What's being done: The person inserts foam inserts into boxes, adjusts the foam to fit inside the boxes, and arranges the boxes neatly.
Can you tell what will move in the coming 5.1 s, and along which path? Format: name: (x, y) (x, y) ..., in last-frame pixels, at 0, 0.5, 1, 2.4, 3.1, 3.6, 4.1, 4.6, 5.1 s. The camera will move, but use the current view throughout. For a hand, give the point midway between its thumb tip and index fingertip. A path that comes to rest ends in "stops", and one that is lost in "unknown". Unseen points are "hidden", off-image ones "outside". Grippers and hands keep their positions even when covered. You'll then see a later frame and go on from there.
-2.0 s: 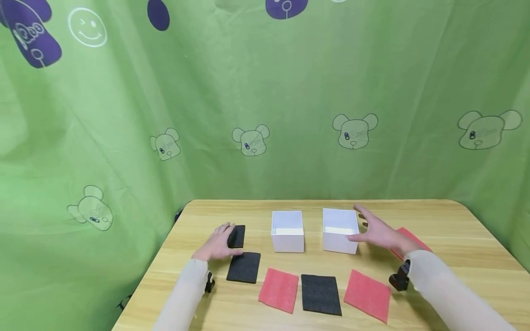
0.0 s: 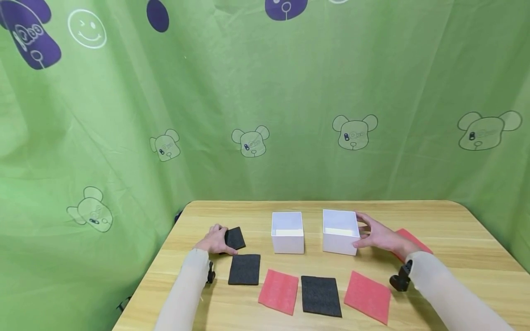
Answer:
black foam square: (234, 239) (233, 236) (239, 220) (319, 218) (332, 223) (337, 225) (339, 226) stops
left hand: (247, 238) (245, 236) (253, 219) (331, 217) (343, 222) (348, 224) (351, 225) stops

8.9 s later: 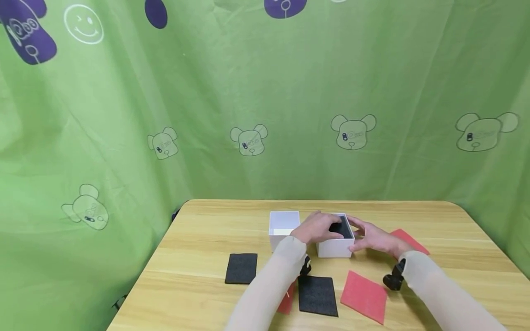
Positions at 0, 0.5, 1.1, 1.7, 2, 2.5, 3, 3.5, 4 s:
black foam square: (241, 268) (241, 268) (241, 268) (241, 268) (241, 268) (243, 268) (245, 268) (245, 267) (244, 254)
left hand: (354, 228) (353, 229) (318, 223) (273, 231) (259, 243) (258, 261) (260, 265) (259, 265) (258, 254)

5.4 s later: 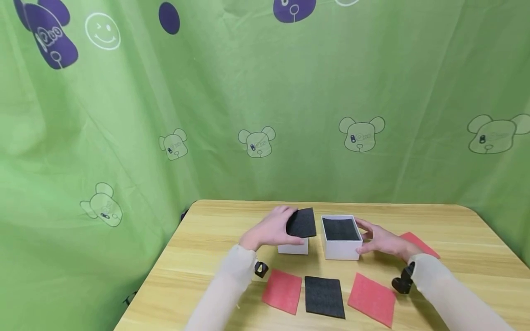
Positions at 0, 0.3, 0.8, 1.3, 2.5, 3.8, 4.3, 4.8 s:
black foam square: (301, 223) (319, 222) (340, 226) hidden (346, 226) (347, 229) (343, 229) (342, 229)
left hand: (314, 224) (331, 223) (351, 226) unknown

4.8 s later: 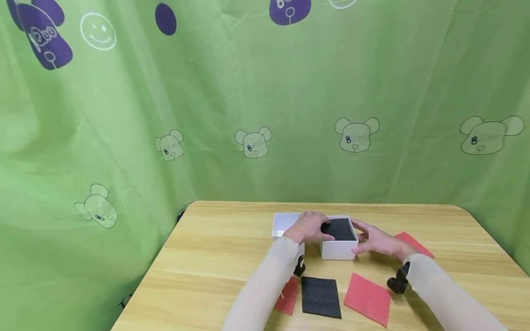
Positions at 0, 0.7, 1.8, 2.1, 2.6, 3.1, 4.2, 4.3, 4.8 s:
left hand: (345, 229) (346, 229) (341, 225) (328, 233) (324, 259) (326, 288) (327, 291) stops

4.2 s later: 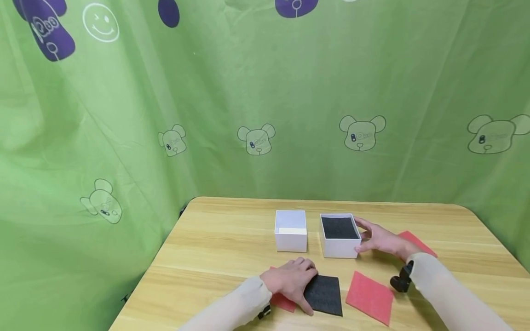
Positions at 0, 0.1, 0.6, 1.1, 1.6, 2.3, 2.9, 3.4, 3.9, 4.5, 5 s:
black foam square: (323, 294) (323, 295) (325, 296) (324, 295) (325, 297) (327, 275) (333, 245) (335, 232) (340, 225) stops
left hand: (328, 292) (328, 291) (330, 294) (330, 292) (329, 295) (332, 273) (337, 243) (340, 231) (344, 224) stops

